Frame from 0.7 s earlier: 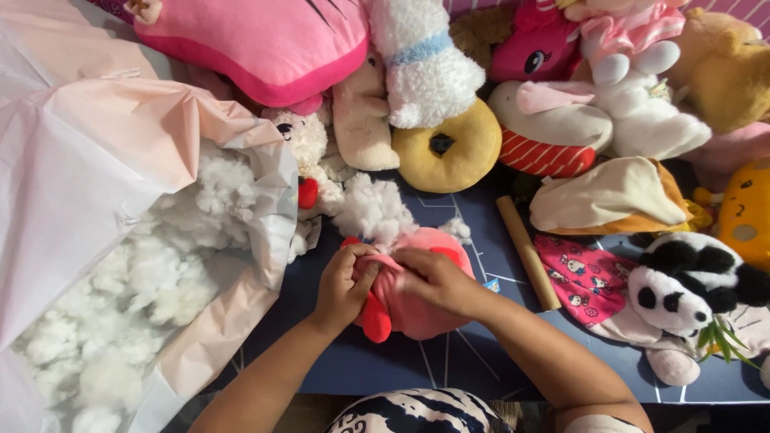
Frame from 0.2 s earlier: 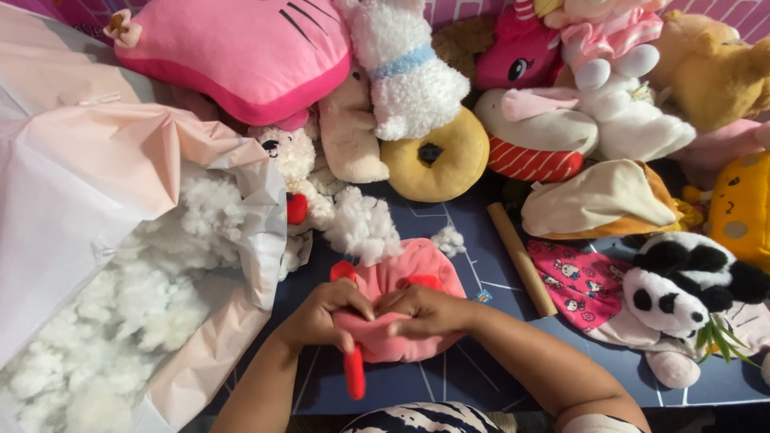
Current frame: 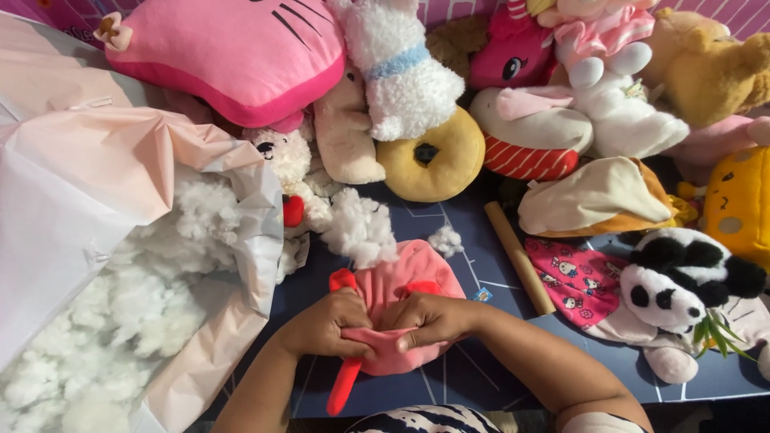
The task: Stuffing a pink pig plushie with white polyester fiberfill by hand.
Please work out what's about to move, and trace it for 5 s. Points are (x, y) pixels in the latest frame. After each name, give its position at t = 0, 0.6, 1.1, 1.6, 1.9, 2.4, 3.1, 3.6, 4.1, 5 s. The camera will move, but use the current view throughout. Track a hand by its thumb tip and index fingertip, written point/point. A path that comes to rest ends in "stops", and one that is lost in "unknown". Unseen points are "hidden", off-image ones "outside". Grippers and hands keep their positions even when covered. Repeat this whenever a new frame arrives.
small tuft of white fiberfill: (445, 241) (445, 241) (445, 241) (445, 241) (444, 223) (370, 313) (366, 307) (372, 314) hidden hidden
large clump of white fiberfill: (363, 233) (363, 233) (363, 233) (363, 233) (363, 233) (363, 233) (363, 233) (363, 233) (363, 233) (387, 237)
left hand: (372, 360)/(362, 344) (380, 359)/(360, 350) (382, 350)/(362, 340) (373, 337)/(366, 330) (374, 330)/(369, 322) (375, 329)/(363, 325) (370, 323)/(363, 321) (369, 337)/(365, 335) (383, 341)/(362, 338) (371, 329)/(357, 323)
right hand: (400, 348)/(421, 347) (389, 373)/(394, 353) (388, 363)/(406, 354) (448, 241)/(431, 221) (449, 235)/(436, 223) (395, 320)/(384, 302) (377, 323)/(377, 310) (374, 368)/(390, 341) (374, 269)/(384, 214) (421, 254)/(408, 238)

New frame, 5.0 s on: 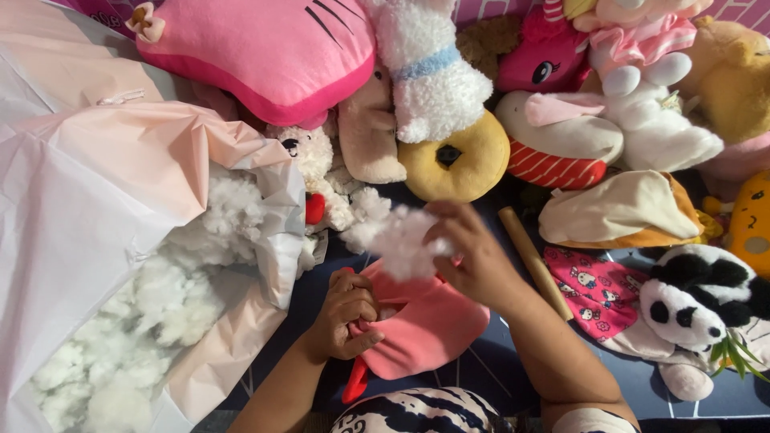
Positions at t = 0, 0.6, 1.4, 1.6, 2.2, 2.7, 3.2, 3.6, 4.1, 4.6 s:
pink pig plushie: (421, 315) (416, 310) (411, 305) (414, 307) (414, 305) (411, 305) (413, 306) (410, 303) (414, 302) (414, 288)
large clump of white fiberfill: (407, 243) (378, 284) (371, 273) (382, 284) (377, 310) (379, 303) hidden hidden hidden hidden
left hand: (384, 334)/(370, 327) (382, 321)/(365, 319) (365, 301)/(354, 306) (385, 313)/(367, 314) (376, 311)/(359, 312) (373, 318)/(356, 324) (385, 317)/(363, 324) (371, 300)/(357, 314) (371, 310)/(364, 315) (409, 351)/(382, 323)
right hand: (439, 261)/(427, 244) (385, 317)/(390, 321) (379, 347)/(370, 314) (381, 358)/(415, 337) (381, 348)/(408, 330) (379, 337)/(369, 280) (375, 327)/(404, 324) (387, 319)/(378, 303) (387, 348)/(379, 312) (404, 348)/(391, 327)

